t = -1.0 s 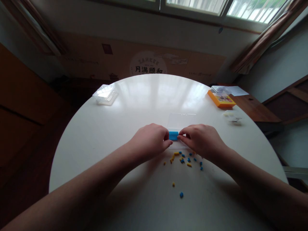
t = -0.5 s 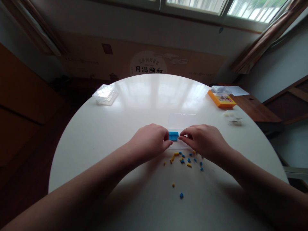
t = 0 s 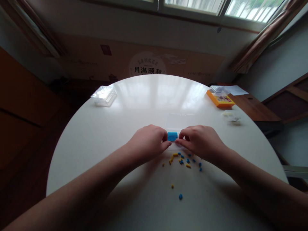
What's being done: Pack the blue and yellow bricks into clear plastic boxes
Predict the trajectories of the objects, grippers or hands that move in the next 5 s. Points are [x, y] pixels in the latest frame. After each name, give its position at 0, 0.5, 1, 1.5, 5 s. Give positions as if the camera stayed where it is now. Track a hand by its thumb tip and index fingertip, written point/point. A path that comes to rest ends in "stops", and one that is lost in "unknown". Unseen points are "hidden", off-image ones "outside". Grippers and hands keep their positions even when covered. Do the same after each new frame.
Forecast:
left hand: [171, 143]/[164, 147] [171, 143]/[163, 147] [171, 143]/[163, 148] [172, 143]/[163, 148] [189, 187]/[172, 190]
right hand: [178, 141]/[182, 143] [175, 141]/[183, 142] [175, 141]/[182, 141] [173, 140]/[181, 141] [190, 138]/[181, 139]

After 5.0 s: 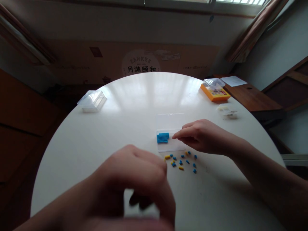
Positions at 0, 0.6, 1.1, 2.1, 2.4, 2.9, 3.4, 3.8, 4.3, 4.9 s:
left hand: [172, 202]/[159, 202] [154, 145]/[164, 148] [159, 150]/[169, 149] [160, 150]/[168, 149] [156, 146]/[168, 147] [148, 138]/[150, 143] [149, 137]/[150, 143] [150, 137]/[150, 144] [151, 138]/[152, 145] [152, 139]/[154, 146]
right hand: [182, 140]/[173, 141] [180, 144]/[168, 148] [180, 144]/[167, 148] [181, 143]/[170, 148] [184, 140]/[174, 143] [202, 160]/[194, 166] [209, 156]/[206, 160] [203, 150]/[201, 152] [203, 156]/[202, 159] [205, 155]/[201, 160]

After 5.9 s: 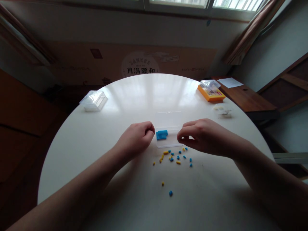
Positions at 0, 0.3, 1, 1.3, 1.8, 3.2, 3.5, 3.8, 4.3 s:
small blue brick: [192, 152] [192, 152] [192, 152] [170, 139] [169, 138] [166, 137] stops
left hand: [151, 133]/[154, 138] [157, 135]/[153, 139] stops
right hand: [185, 141]/[183, 144] [178, 137]/[178, 141] [177, 139]/[175, 142] [177, 140]/[175, 142] [180, 139]/[170, 140] [177, 139]/[169, 140] [177, 139]/[169, 140] [182, 134]/[173, 134] [197, 146]/[189, 152]

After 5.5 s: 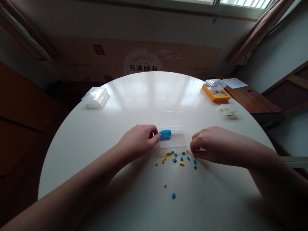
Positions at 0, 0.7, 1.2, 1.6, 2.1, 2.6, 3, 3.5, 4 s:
small blue brick: [190, 150] [190, 150] [190, 150] [190, 150] [176, 138] [172, 137] stops
right hand: [199, 151]/[201, 157] [200, 149]/[202, 156] [182, 137]/[179, 142] [185, 136]/[179, 138] [185, 139]/[177, 141] [183, 136]/[173, 137] [182, 138]/[170, 136] [182, 138]/[169, 135] [191, 144]/[185, 146]

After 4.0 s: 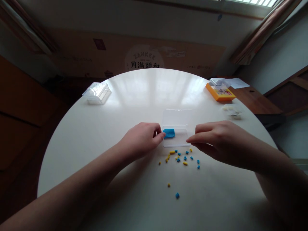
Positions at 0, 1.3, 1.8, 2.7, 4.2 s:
small blue brick: [187, 153] hidden [179, 136] [176, 137] [174, 136]
right hand: [196, 143]/[190, 146] [193, 153]/[196, 159] [182, 137]/[180, 138] [179, 137]/[177, 139] [185, 153]/[184, 159]

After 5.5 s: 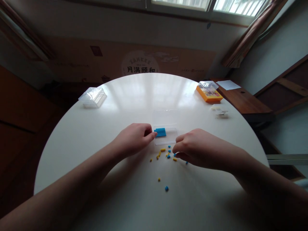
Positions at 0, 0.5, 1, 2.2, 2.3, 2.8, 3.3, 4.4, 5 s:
small blue brick: [175, 155] [176, 147] [170, 131] [166, 130] stops
right hand: [182, 153]/[186, 158] [181, 147]/[182, 151] [172, 131]/[172, 132] [172, 131]/[168, 132] [173, 131]/[168, 132] [172, 131]/[168, 132] [176, 138]/[171, 139] [180, 154]/[183, 159] [182, 152]/[180, 155]

